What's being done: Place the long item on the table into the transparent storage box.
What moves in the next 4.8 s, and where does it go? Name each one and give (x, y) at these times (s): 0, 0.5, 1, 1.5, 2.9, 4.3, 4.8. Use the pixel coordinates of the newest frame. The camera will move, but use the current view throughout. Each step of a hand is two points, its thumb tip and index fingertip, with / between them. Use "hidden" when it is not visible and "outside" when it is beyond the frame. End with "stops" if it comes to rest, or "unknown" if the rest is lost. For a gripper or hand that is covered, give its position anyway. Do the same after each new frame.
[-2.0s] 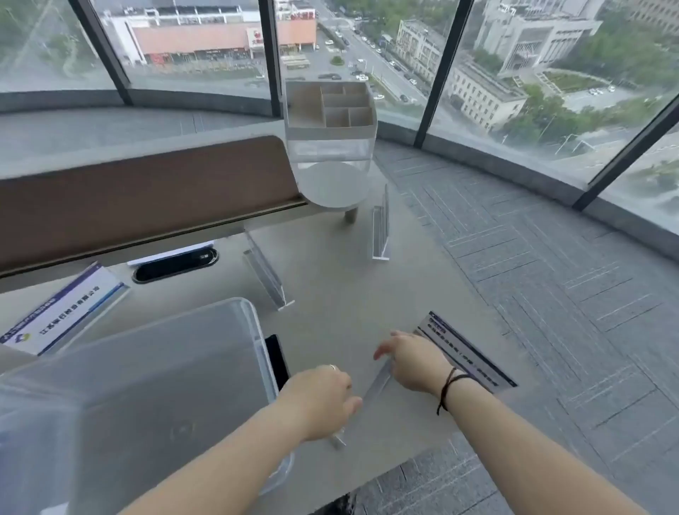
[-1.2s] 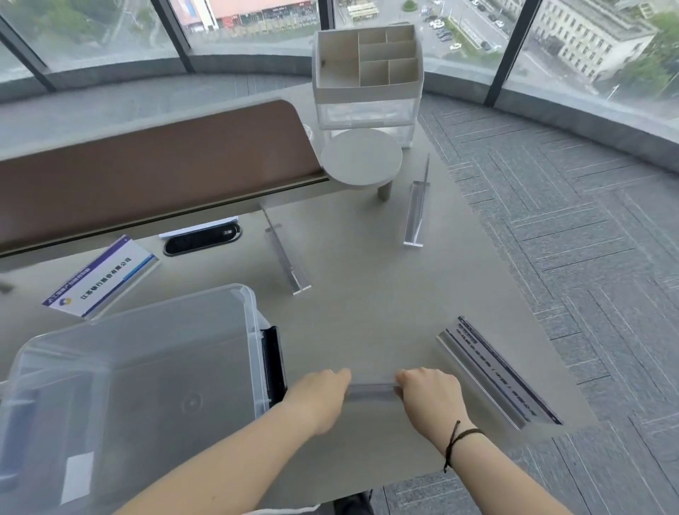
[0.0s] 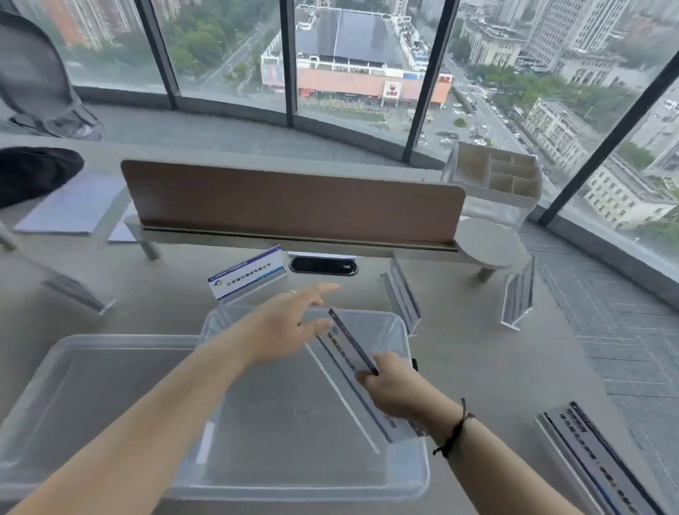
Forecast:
acrylic name plate stand: (355, 372) (264, 399) (237, 390) (227, 391) hidden (230, 397) (230, 397)
acrylic name plate stand: (596, 462) (596, 462) (596, 462) (596, 462) (584, 456) (545, 392) (335, 374)
left hand: (331, 321)/(340, 286) (201, 350)/(199, 325) (201, 351)/(201, 328) (199, 349)/(194, 325) (589, 424)/(611, 397) (537, 362)/(534, 366) (264, 320)/(262, 288)
right hand: (363, 373)/(368, 386) (269, 391)/(266, 395) (230, 395)/(246, 386) (205, 403)/(243, 385) (622, 483)/(660, 457) (570, 415)/(575, 428) (350, 389)/(348, 399)

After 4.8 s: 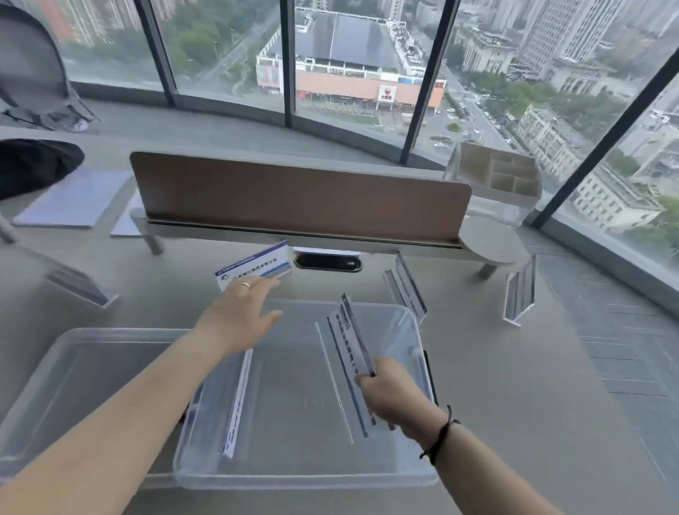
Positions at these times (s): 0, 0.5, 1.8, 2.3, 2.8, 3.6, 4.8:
acrylic name plate stand: (350, 363) (281, 389) (272, 394) stops
acrylic name plate stand: (406, 287) (406, 287) (406, 287) (406, 287) (402, 289) (402, 304) (334, 364)
left hand: (279, 311)/(276, 280) (218, 354)/(230, 325) (216, 352)/(231, 326) (300, 286)/(290, 254) (404, 275)/(410, 249) (397, 289)/(389, 294) (279, 317)/(274, 305)
right hand: (366, 378)/(365, 387) (274, 401)/(270, 404) (258, 410)/(252, 415) (344, 299)/(343, 309) (418, 307)/(414, 302) (440, 301)/(429, 304) (337, 370)/(342, 379)

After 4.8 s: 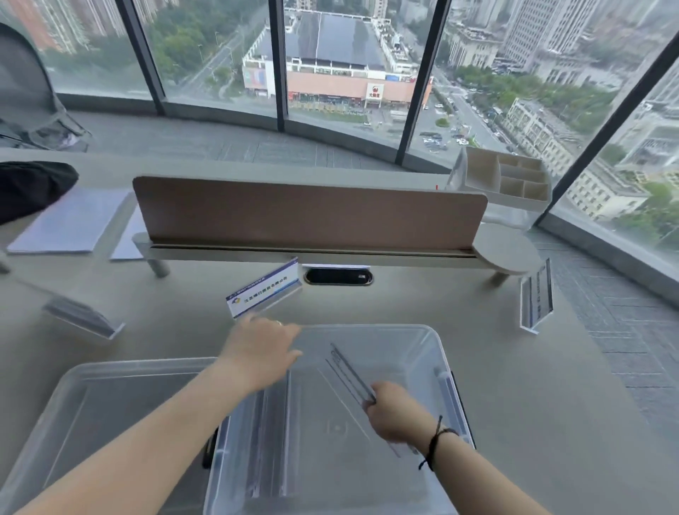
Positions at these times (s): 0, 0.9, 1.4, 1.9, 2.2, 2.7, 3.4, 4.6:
acrylic name plate stand: (359, 391) (315, 423) (314, 421) (310, 416) stops
acrylic name plate stand: (264, 289) (264, 289) (264, 289) (264, 289) (264, 289) (267, 288) (273, 298) (360, 411)
left hand: (303, 350)/(296, 335) (285, 416)/(283, 377) (287, 415)/(284, 374) (277, 363)/(277, 337) (245, 302)/(228, 275) (255, 292)/(245, 264) (255, 291)/(254, 296) (318, 420)/(315, 366)
right hand: (366, 401)/(373, 412) (306, 425)/(319, 401) (302, 433)/(316, 406) (322, 375)/(341, 392) (306, 288)/(307, 287) (282, 276)/(266, 265) (281, 290)/(286, 291) (359, 424)/(360, 430)

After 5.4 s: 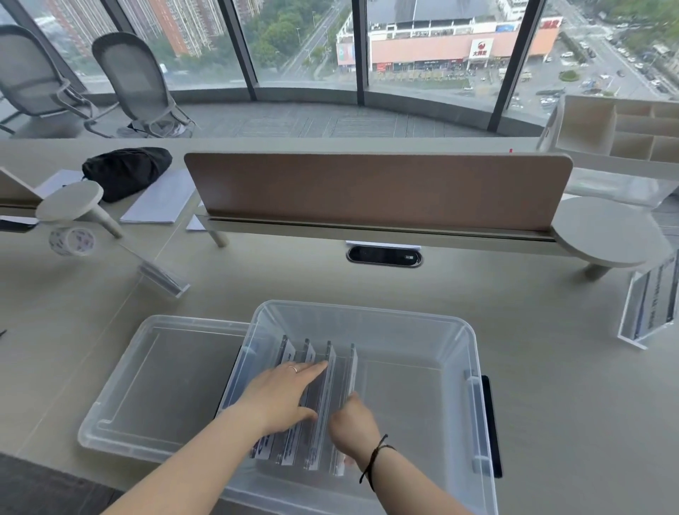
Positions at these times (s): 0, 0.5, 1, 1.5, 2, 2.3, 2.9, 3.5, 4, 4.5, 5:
acrylic name plate stand: (157, 272) (157, 272) (157, 272) (157, 271) (159, 272) (162, 269) (255, 268) (394, 400) (376, 407) (374, 410) (373, 416)
left hand: (322, 412)/(329, 353) (316, 394)/(321, 358) (142, 257)/(144, 252) (142, 266)/(144, 255) (149, 262)/(144, 259) (147, 260)/(142, 259) (247, 254)/(241, 247) (346, 395)/(355, 347) (349, 422)/(351, 357) (348, 421)/(347, 355) (367, 364)/(365, 316)
right hand: (343, 417)/(352, 401) (323, 395)/(358, 395) (182, 278)/(205, 281) (138, 266)/(156, 261) (152, 270)/(154, 274) (155, 267)/(159, 275) (236, 266)/(241, 288) (393, 413)/(391, 434) (371, 423)/(377, 417) (368, 423)/(374, 416) (380, 399)/(403, 383)

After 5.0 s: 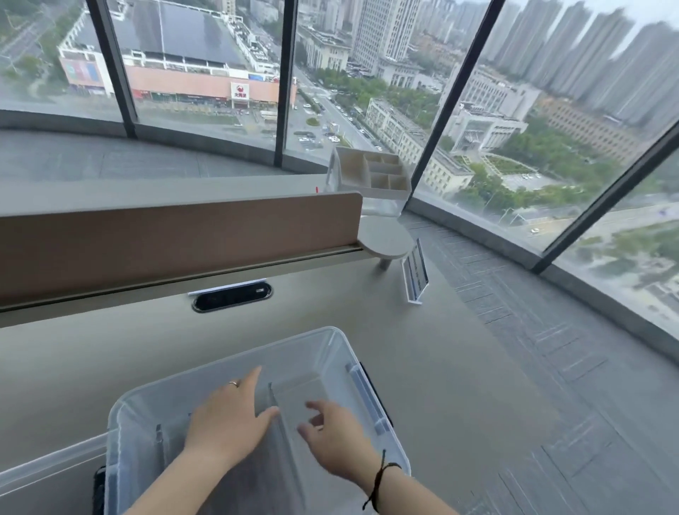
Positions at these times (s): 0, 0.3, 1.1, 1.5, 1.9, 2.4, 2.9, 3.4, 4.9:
acrylic name plate stand: (415, 272) (415, 272) (426, 272) (436, 295) (434, 301) (429, 305) (350, 369) (325, 422) hidden
left hand: (280, 399)/(258, 357) (337, 316)/(326, 287) (425, 268)/(419, 252) (427, 289)/(421, 288) (425, 293)/(417, 298) (423, 297)/(414, 303) (304, 359)/(287, 339) (297, 463)/(281, 406) (213, 424)/(204, 405)
right hand: (300, 423)/(309, 400) (408, 332)/(404, 334) (447, 278)/(446, 279) (454, 289)/(446, 290) (451, 298)/(447, 302) (438, 306)/(441, 314) (361, 373)/(371, 382) (326, 423)/(324, 422) (276, 403)/(286, 357)

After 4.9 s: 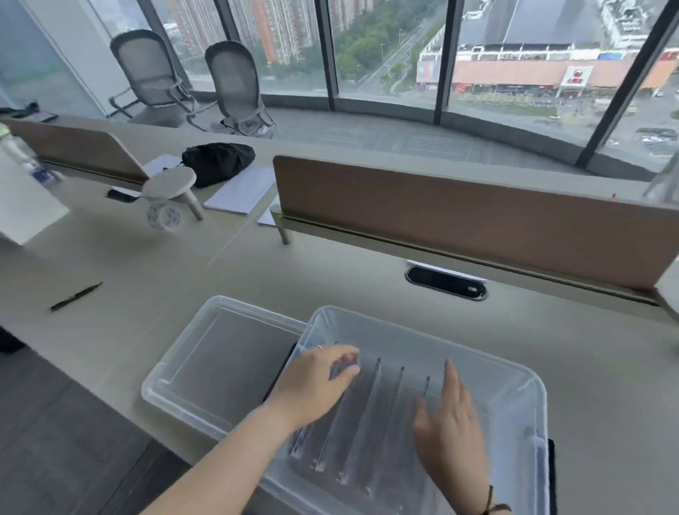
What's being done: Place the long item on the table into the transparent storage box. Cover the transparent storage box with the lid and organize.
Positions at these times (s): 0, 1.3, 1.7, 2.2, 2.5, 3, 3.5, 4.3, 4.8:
transparent plastic box lid: (225, 366) (205, 343) (191, 332) (204, 305) (296, 364) (387, 440) (389, 447) (385, 446) (381, 446)
left hand: (356, 368)/(360, 349) (180, 321)/(174, 324) (164, 298)/(164, 311) (181, 276)/(182, 291) (253, 300)/(247, 316) (297, 334)/(285, 353) (301, 340)/(290, 363) (303, 342)/(281, 367) (297, 352)/(290, 360)
right hand: (416, 396)/(450, 363) (295, 330)/(297, 331) (280, 309)/(297, 322) (316, 287)/(314, 302) (444, 354)/(445, 390) (542, 416)/(545, 457) (540, 429)/(534, 473) (529, 422)/(546, 468) (530, 441)/(533, 464)

